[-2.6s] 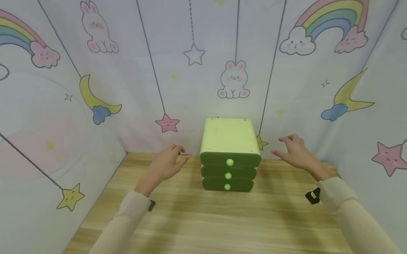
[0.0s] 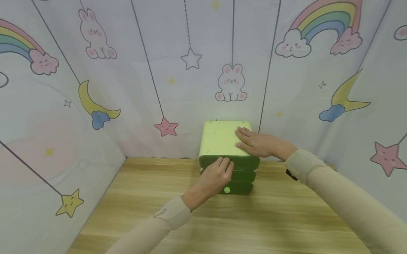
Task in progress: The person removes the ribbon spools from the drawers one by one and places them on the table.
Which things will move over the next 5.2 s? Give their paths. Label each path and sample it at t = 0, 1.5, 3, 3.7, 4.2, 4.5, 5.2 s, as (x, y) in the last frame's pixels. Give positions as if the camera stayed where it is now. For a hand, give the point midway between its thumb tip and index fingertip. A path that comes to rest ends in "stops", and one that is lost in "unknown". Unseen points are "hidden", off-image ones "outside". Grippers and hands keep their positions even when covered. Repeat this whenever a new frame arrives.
green drawer with round knob: (230, 162) (229, 171) (230, 186) (230, 190) stops
left hand: (226, 164) (225, 174) (226, 195) (227, 201) (227, 202) (230, 204) (230, 192)

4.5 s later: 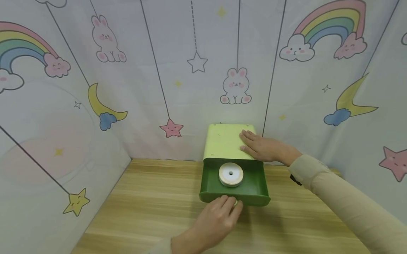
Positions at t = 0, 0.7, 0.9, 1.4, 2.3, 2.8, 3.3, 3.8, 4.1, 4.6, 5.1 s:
left hand: (234, 203) (234, 191) (234, 187) (233, 178) (232, 174) (234, 176) (235, 176) (235, 177) stops

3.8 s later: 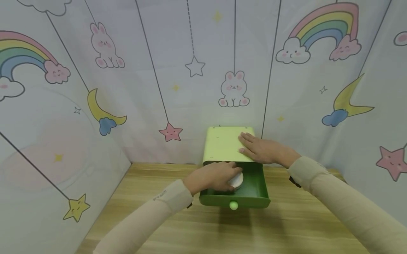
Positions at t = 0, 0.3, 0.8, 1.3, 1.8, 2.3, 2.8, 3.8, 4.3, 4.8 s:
white ribbon spool: (234, 179) (234, 180) (234, 180) (234, 181) (234, 182) (232, 178) (220, 172) (193, 168) (188, 167) (186, 168)
left hand: (234, 179) (235, 180) (234, 181) (235, 182) (237, 182) (236, 178) (224, 172) (197, 167) (191, 166) (189, 168)

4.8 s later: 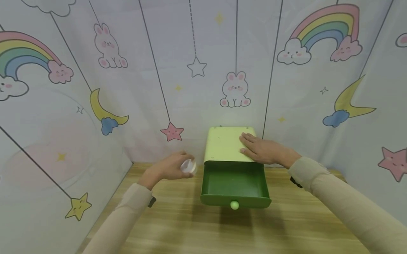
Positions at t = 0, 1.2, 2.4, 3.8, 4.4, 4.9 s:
white ribbon spool: (188, 167) (188, 182) stops
left hand: (190, 167) (190, 181) (191, 182) (193, 174) (194, 169) (199, 175)

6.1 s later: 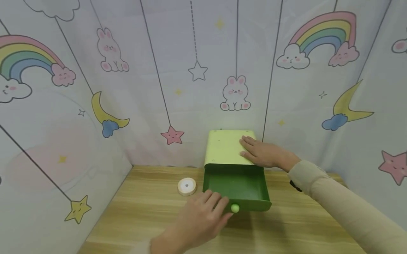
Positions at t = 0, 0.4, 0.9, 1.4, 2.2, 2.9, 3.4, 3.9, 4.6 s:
green drawer with round knob: (236, 193) (236, 193) (236, 192) (236, 192) (236, 191) (235, 188) (236, 186) (235, 184) (235, 178)
left hand: (225, 205) (229, 210) (237, 211) (235, 207) (233, 203) (232, 197) (233, 193) (233, 190) (231, 181)

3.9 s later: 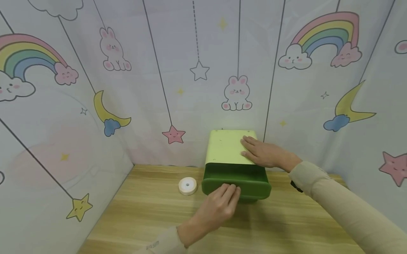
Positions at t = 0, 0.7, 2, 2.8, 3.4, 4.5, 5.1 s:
green drawer with round knob: (236, 184) (236, 178) (235, 171) stops
left hand: (233, 189) (232, 181) (231, 173) (230, 171) (231, 171) (229, 187) (229, 184)

